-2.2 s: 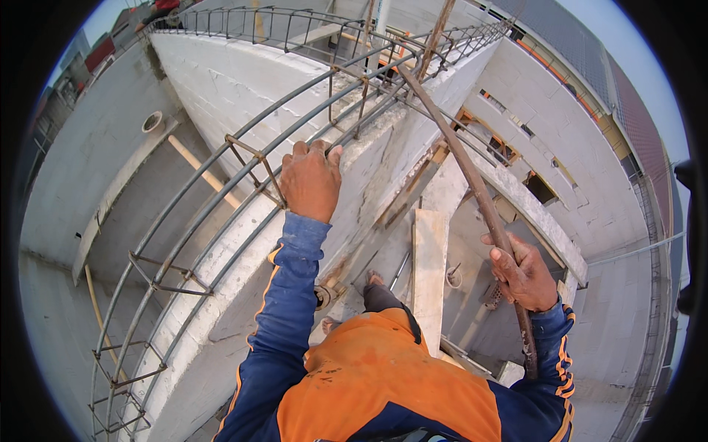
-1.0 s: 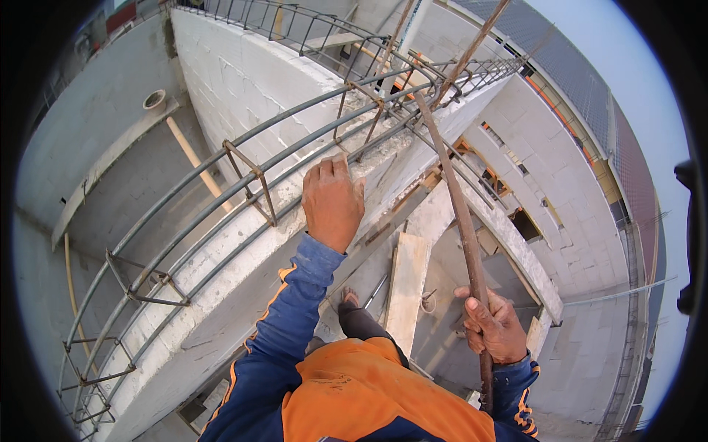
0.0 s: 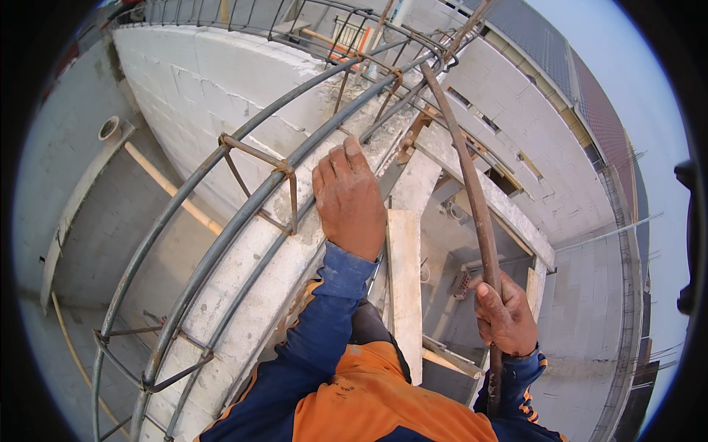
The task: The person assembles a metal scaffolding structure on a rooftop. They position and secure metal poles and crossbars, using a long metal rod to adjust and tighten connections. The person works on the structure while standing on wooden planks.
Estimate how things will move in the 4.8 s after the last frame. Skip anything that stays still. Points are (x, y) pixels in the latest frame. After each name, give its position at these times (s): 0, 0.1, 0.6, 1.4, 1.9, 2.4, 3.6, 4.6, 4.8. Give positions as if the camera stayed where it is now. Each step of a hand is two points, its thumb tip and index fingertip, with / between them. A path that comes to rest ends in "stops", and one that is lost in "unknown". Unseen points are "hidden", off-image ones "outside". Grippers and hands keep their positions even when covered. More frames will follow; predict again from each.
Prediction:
long rusty steel rebar bending tool: (478, 208) (479, 214) (476, 231) (421, 208) (400, 235) (395, 226) (395, 227) (398, 220) (400, 221)
left hand: (357, 173)/(349, 139) (358, 171)/(350, 139) (353, 177)/(349, 139) (399, 189)/(374, 129) outside outside outside outside (369, 14)/(343, 16)
right hand: (487, 281)/(479, 291) (482, 283)/(475, 293) (476, 283)/(469, 293) (438, 255)/(443, 263) (433, 267)/(437, 271) (432, 258)/(435, 261) (431, 258)/(434, 259) (431, 252)/(441, 257) (431, 254)/(441, 260)

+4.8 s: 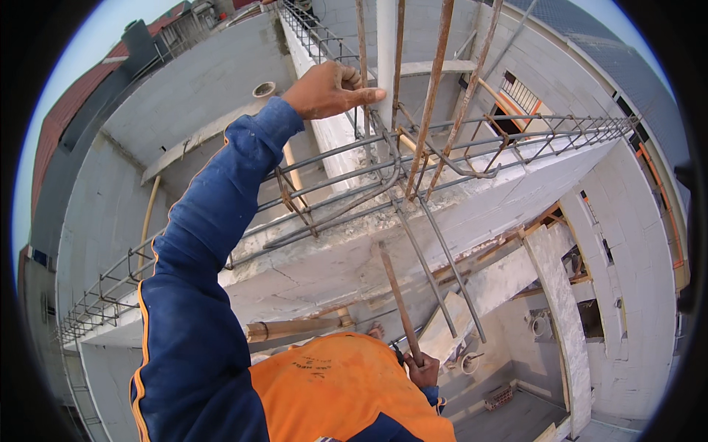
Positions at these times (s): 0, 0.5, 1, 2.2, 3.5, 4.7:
long rusty steel rebar bending tool: (403, 309) (411, 317) (411, 336) (463, 319) hidden (418, 366)
left hand: (373, 98)/(353, 99) (355, 155)/(372, 126) (363, 205)/(373, 157) (359, 210)/(349, 171) (305, 265)/(282, 226) (312, 271)/(276, 220)
right hand: (405, 355)/(414, 366) (406, 360)/(411, 369) (411, 371)/(416, 378) (443, 355)/(443, 367) (408, 407)/(407, 414) (410, 392)/(416, 398)

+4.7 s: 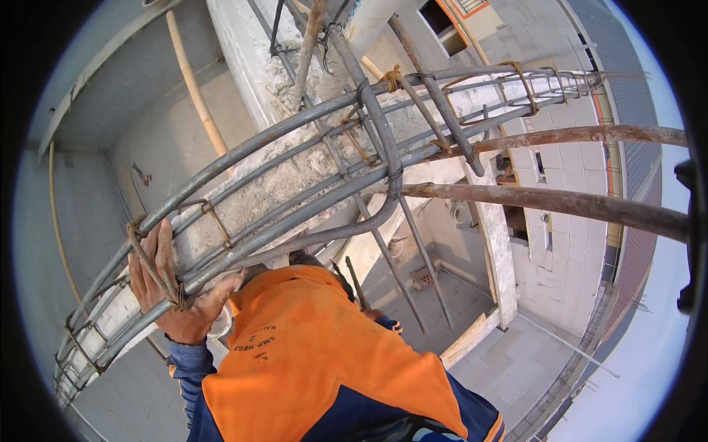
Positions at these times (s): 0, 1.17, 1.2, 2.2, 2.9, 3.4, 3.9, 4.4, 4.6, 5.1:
long rusty steel rebar bending tool: (356, 282) (357, 290) (358, 288) (345, 283) (356, 271) (439, 225) (383, 201) (371, 169) (368, 164) (391, 158)
left hand: (239, 277)/(168, 224) (214, 277)/(148, 239) (216, 278)/(149, 241) (219, 277)/(163, 226) (224, 286)/(186, 240) (222, 284)/(189, 246) (213, 266)/(187, 242) stops
right hand: (354, 310)/(361, 316) (354, 312)/(359, 319) (356, 313)/(361, 320) (337, 303)/(337, 311) (350, 294)/(351, 308) (407, 237)/(402, 237) (371, 202)/(376, 194) (347, 190)/(354, 188) (342, 183)/(353, 183) (358, 183)/(368, 182)

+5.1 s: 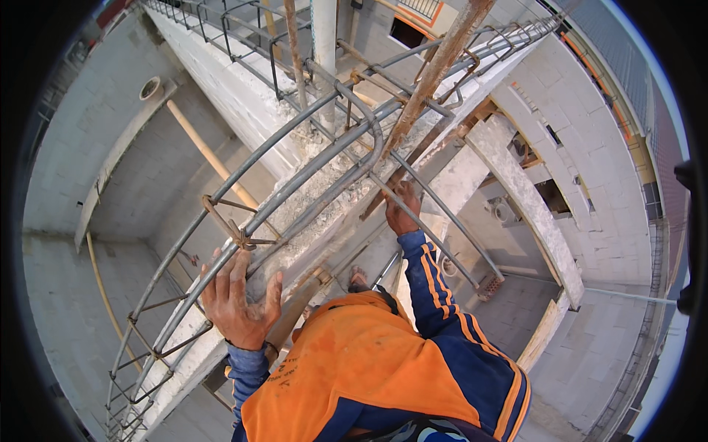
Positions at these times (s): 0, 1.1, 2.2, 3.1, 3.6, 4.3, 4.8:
long rusty steel rebar bending tool: (406, 164) (392, 170) (525, 222) (517, 216) (540, 200) (534, 196) (494, 151)
left hand: (272, 274)/(247, 254) (270, 268)/(244, 250) (293, 288)/(274, 275) (373, 170)/(349, 111) (522, 226)/(562, 195) (527, 191)/(524, 158) (423, 126)/(331, 82)
right hand: (385, 194)/(394, 191) (380, 200)/(382, 197) (512, 255)/(508, 257) (532, 280)/(528, 265) (542, 253)/(551, 220) (536, 228)/(539, 200) (525, 204)/(527, 182)

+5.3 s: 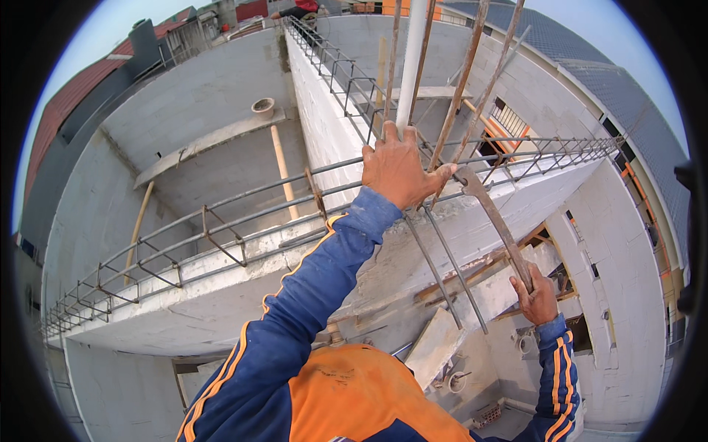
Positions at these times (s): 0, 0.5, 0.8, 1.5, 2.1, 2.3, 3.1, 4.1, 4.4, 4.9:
long rusty steel rebar bending tool: (503, 232) (497, 233) (499, 230) (499, 234) (503, 228) (498, 222) (484, 208) (475, 211) stops
left hand: (453, 171)/(402, 136) (444, 185)/(395, 134) (429, 175)/(389, 125) (439, 179)/(394, 130) (435, 180)/(378, 135) (432, 182)/(377, 139) (429, 179)/(375, 139) (420, 179)/(363, 140) (431, 178)/(371, 143) (428, 178)/(368, 144)
right hand: (513, 280)/(522, 267) (502, 278)/(516, 264) (507, 276)/(520, 258) (506, 281)/(517, 263) (525, 275)/(532, 258) (525, 267)/(530, 251) (521, 247)/(522, 233) (515, 245)/(514, 232) stops

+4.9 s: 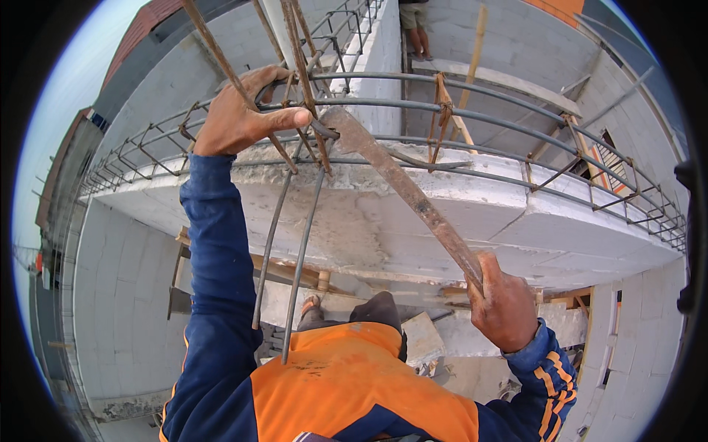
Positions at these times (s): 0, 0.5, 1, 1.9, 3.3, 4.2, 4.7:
long rusty steel rebar bending tool: (418, 201) (412, 219) (435, 261) (452, 266) (356, 340) (355, 361) (316, 361)
left hand: (308, 123)/(278, 79) (312, 121)/(290, 77) (323, 124)/(304, 76) (310, 127)/(288, 62) (276, 66)/(276, 83) (267, 78)/(268, 94) (290, 84)/(274, 95)
right hand: (472, 286)/(476, 262) (431, 304)/(446, 288) (400, 328)/(420, 326) (419, 312)/(429, 318) (352, 337)/(386, 304) (339, 343)/(405, 323) (304, 341)/(373, 333)

